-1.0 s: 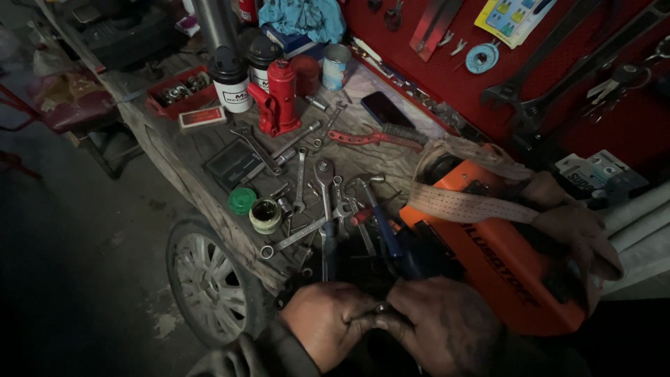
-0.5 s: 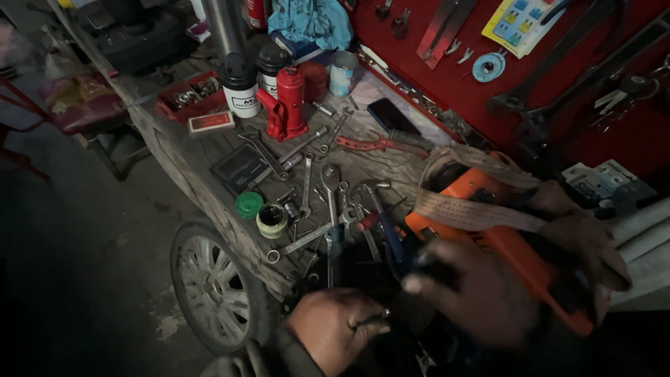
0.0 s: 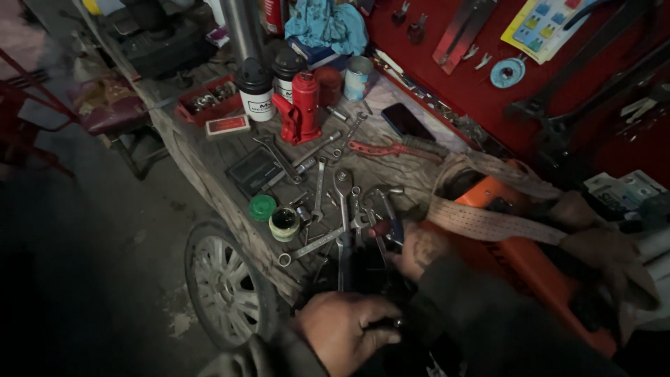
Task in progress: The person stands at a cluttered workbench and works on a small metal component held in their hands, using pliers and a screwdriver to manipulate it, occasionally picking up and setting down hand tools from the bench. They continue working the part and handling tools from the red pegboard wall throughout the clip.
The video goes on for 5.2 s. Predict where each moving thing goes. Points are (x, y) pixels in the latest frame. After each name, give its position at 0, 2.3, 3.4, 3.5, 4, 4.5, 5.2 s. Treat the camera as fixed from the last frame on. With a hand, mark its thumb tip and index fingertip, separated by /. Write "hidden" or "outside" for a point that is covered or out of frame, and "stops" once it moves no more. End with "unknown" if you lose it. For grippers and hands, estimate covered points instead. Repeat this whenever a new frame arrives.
claw hammer with blue handle: (395, 223) hidden (480, 285) (463, 265) (408, 240) (378, 231) (378, 231)

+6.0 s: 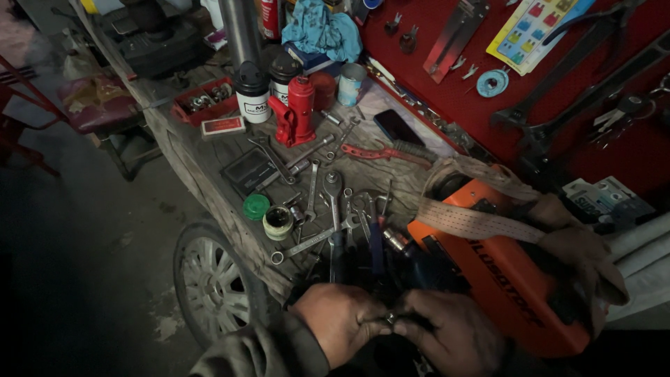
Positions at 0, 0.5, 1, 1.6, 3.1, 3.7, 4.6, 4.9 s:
left hand: (381, 336)/(385, 319) (381, 335)/(387, 322) (384, 335)/(389, 321) (381, 337)/(389, 323) (394, 334)/(389, 312) (394, 343)/(381, 318) (391, 332)/(380, 318) (391, 332)/(378, 318)
right hand: (398, 328)/(408, 315) (397, 327)/(403, 311) (399, 330)/(402, 312) (398, 329)/(404, 309) (408, 323)/(405, 312) (394, 329)/(389, 315) (387, 322)/(380, 307) (388, 322)/(380, 305)

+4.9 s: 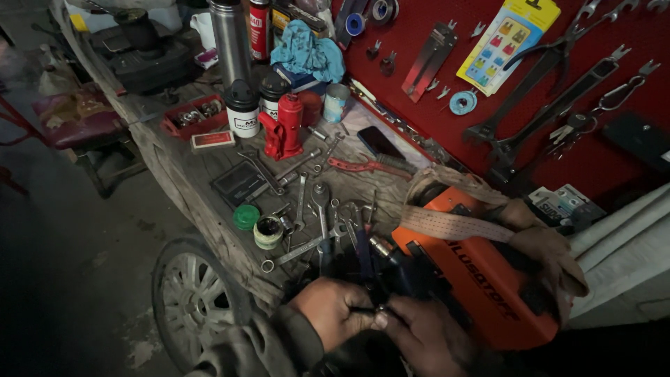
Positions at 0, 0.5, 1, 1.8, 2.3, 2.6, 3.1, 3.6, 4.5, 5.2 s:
right hand: (378, 319)/(369, 304) (379, 320)/(372, 309) (379, 316)/(373, 308) (381, 311)/(381, 325) (422, 308)/(412, 312) (408, 314)/(393, 305) (395, 306)/(390, 302) (392, 325)/(388, 306) (386, 320)/(387, 308) (382, 315)/(380, 311)

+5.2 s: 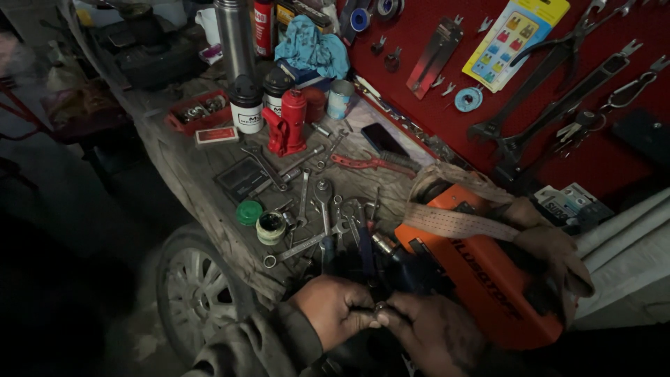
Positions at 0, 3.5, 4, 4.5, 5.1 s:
claw hammer with blue handle: (364, 240) hidden hidden (430, 262) (371, 222)

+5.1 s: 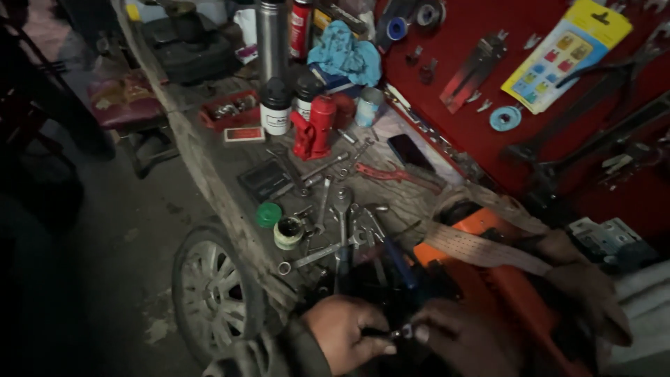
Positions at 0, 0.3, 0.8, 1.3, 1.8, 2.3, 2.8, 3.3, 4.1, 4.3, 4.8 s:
left hand: (388, 356)/(380, 336) (388, 353)/(380, 337) (388, 354)/(382, 335) (391, 350)/(383, 328) (392, 349)/(381, 328) (394, 354)/(383, 332) (396, 347)/(386, 328) (401, 351)/(390, 333) (393, 345)/(393, 332) (396, 343)/(394, 327) (391, 343)/(392, 326)
right hand: (420, 328)/(412, 319) (408, 337)/(402, 329) (404, 338)/(405, 322) (403, 336)/(398, 324) (402, 334)/(398, 331) (404, 335)/(409, 333) (425, 327)/(419, 316) (416, 341)/(408, 333) (409, 325)/(403, 336) (410, 326)/(401, 339) (409, 323)/(405, 343)

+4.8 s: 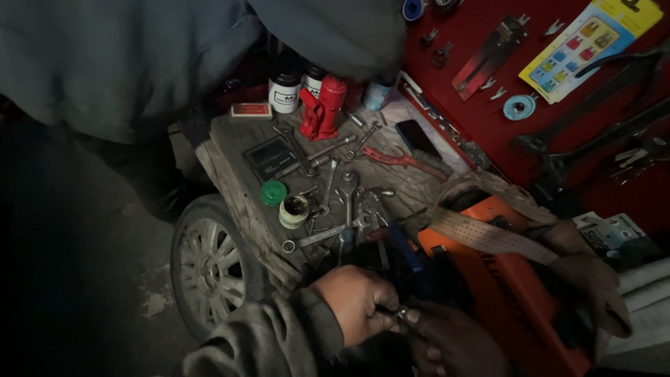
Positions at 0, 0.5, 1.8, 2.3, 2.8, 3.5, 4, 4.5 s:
right hand: (409, 311)/(404, 329) (407, 311)/(402, 330) (417, 321)/(415, 308) (408, 316)/(409, 298) (408, 315)/(408, 300) (414, 321)/(414, 305) (414, 317)/(417, 303) (407, 317)/(413, 309)

